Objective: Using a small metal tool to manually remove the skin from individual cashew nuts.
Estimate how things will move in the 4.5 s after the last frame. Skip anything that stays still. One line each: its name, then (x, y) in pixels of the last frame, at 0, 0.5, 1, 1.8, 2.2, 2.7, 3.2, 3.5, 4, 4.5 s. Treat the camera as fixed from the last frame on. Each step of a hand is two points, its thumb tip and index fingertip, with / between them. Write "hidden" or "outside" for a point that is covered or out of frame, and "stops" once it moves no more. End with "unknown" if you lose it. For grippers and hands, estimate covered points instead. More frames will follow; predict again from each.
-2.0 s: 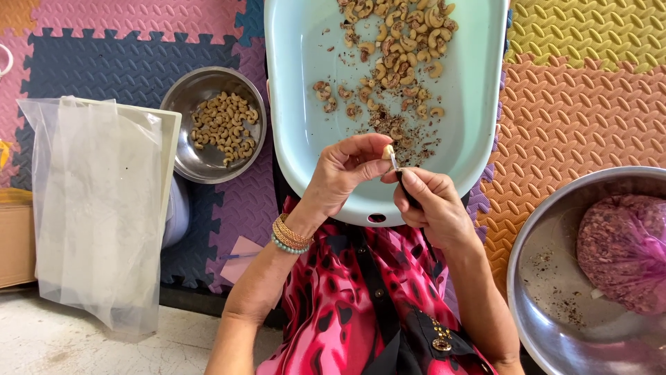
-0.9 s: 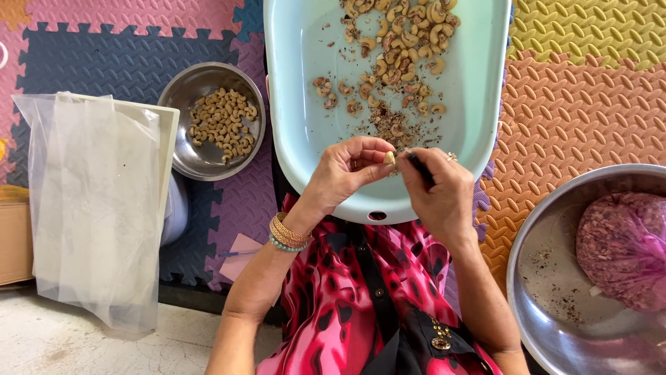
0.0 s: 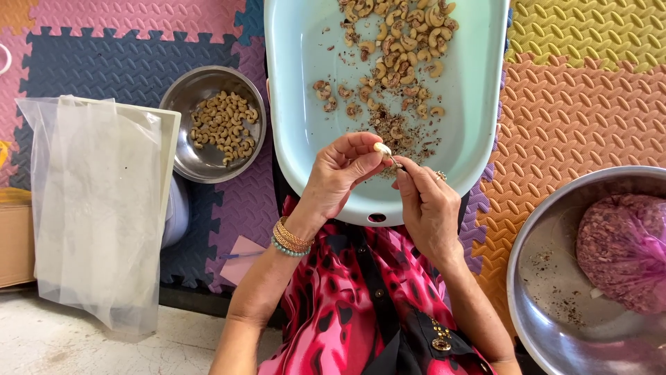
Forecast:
small black-handled peeling knife: (399, 167) (397, 167) (395, 165) (399, 164) (398, 165) (396, 158) (399, 161) (399, 162) (409, 156) (405, 165)
right hand: (402, 173)/(395, 157) (403, 173)/(397, 156) (402, 173)/(397, 156) (407, 171)/(393, 166) (407, 170)/(389, 170) (402, 163)/(395, 154) (404, 166)/(398, 154) (406, 167)/(400, 154) (416, 162)/(411, 149) (411, 170)/(405, 159)

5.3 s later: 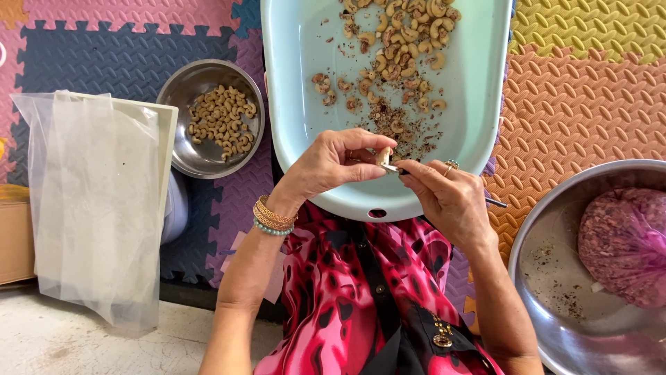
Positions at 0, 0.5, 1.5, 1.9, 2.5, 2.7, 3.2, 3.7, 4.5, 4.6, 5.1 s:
small black-handled peeling knife: (402, 171) (401, 172) (401, 173) (443, 159) (452, 164) (453, 163) (438, 160) (412, 162) stops
pale cashew nut: (384, 156) (382, 157) (378, 158) (204, 111) hidden hidden hidden hidden hidden hidden hidden
left hand: (382, 175)/(390, 141) (379, 174)/(387, 141) (375, 175)/(383, 144) (214, 124)/(178, 88) (386, 118)/(397, 120) (386, 114)/(398, 112) (405, 157)/(410, 142) (387, 152)/(394, 135) (400, 170)/(405, 142) stops
right hand: (408, 175)/(400, 165) (407, 175)/(400, 165) (408, 176)/(400, 166) (440, 162)/(437, 151) (433, 160)/(441, 164) (434, 160)/(442, 165) (416, 156)/(416, 152) (418, 169)/(409, 153) (416, 171)/(406, 159) stops

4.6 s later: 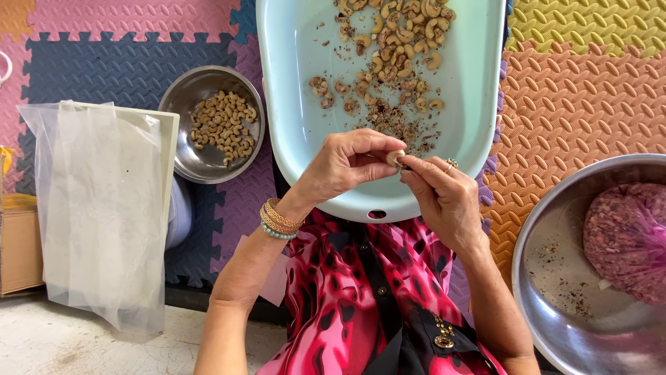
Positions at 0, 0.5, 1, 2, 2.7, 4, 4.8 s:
small black-handled peeling knife: (405, 168) (407, 165) (407, 165) (403, 170) (407, 162) (424, 174) (437, 163)
left hand: (394, 171)/(399, 143) (396, 168)/(400, 143) (381, 159)/(390, 147) (381, 153)/(391, 142) (378, 149)/(387, 140) (391, 156)/(393, 149) (379, 156)/(391, 136)
right hand: (409, 172)/(401, 160) (410, 170)/(400, 161) (412, 171)/(401, 160) (410, 175)/(401, 163) (412, 164)/(403, 154) (412, 163)/(410, 155) (421, 156)/(416, 141)

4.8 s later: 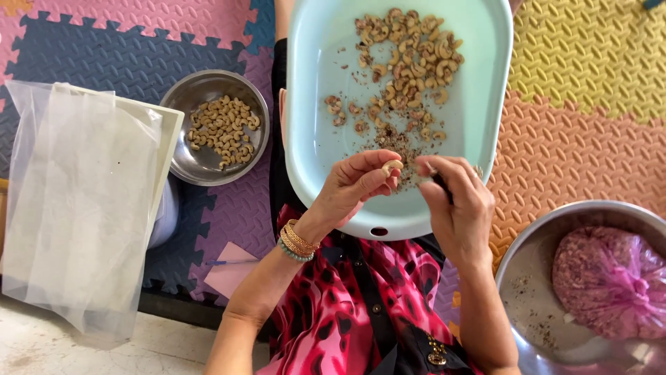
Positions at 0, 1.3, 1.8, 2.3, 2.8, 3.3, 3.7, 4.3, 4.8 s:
small black-handled peeling knife: (440, 182) (395, 175) (394, 172) (399, 171) (399, 173) (403, 173) (418, 184) (429, 185) (429, 182)
cashew nut with patchy skin: (392, 167) (385, 161) (383, 159) (382, 156) (387, 159) (383, 157) (384, 158) (395, 165) (396, 166)
left hand: (383, 172)/(394, 155) (381, 171)/(386, 152) (378, 167)/(384, 148) (378, 166)/(382, 148) (387, 173)/(385, 152) (372, 161)/(385, 149) (375, 163)/(387, 146) (387, 174)/(394, 159) (388, 173)/(394, 158)
right hand: (426, 175)/(421, 160) (400, 178)/(392, 170) (397, 175)/(395, 164) (403, 176)/(396, 167) (403, 177)/(400, 166) (404, 177)/(398, 168) (398, 179)/(401, 166) (400, 173)/(404, 168) (403, 172)/(403, 168)

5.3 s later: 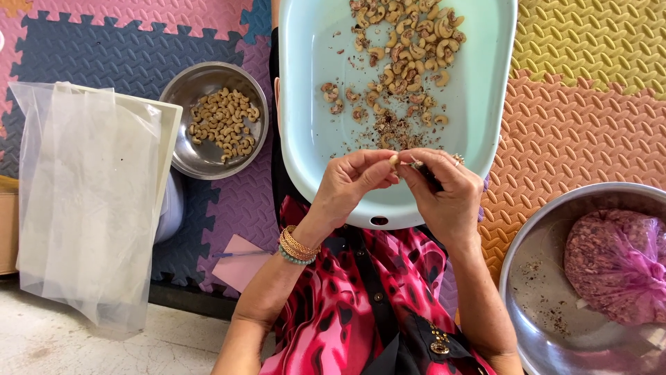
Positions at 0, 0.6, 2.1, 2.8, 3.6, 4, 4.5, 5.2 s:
small black-handled peeling knife: (428, 175) (433, 172) (441, 178) (425, 156) (436, 164) (415, 164) (403, 168) (404, 173)
cashew nut with patchy skin: (394, 159) (363, 143) hidden hidden hidden hidden hidden hidden
golden cashew nut: hidden hidden hidden (390, 132) (400, 155) (388, 156) stops
left hand: (386, 164)/(394, 152) (352, 135)/(364, 133) (375, 86)/(378, 82) (380, 126)/(386, 118) (394, 160)/(394, 149) (380, 153)/(389, 144) (378, 154)/(386, 139) (383, 167)/(388, 140)
right hand: (402, 164)/(404, 157) (408, 163)/(402, 155) (435, 151)/(424, 140) (403, 154)/(408, 137) (401, 164)/(409, 154) (416, 166)/(409, 154) (408, 177)/(400, 163) (409, 178)/(398, 166)

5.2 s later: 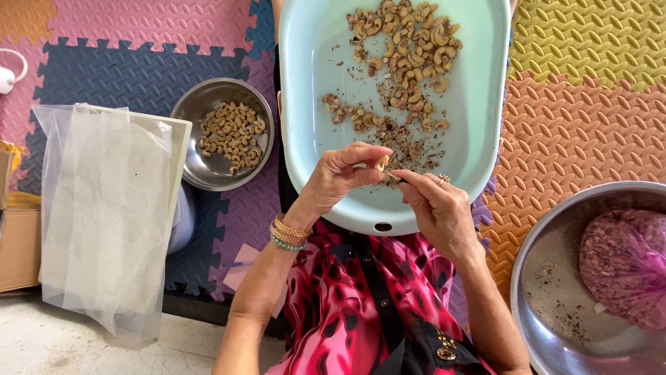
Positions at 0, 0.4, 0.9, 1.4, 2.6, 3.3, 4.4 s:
left hand: (382, 175)/(386, 148) (382, 181)/(386, 154) (382, 182)/(385, 156) (384, 186)/(386, 164) (381, 184)/(387, 161) stops

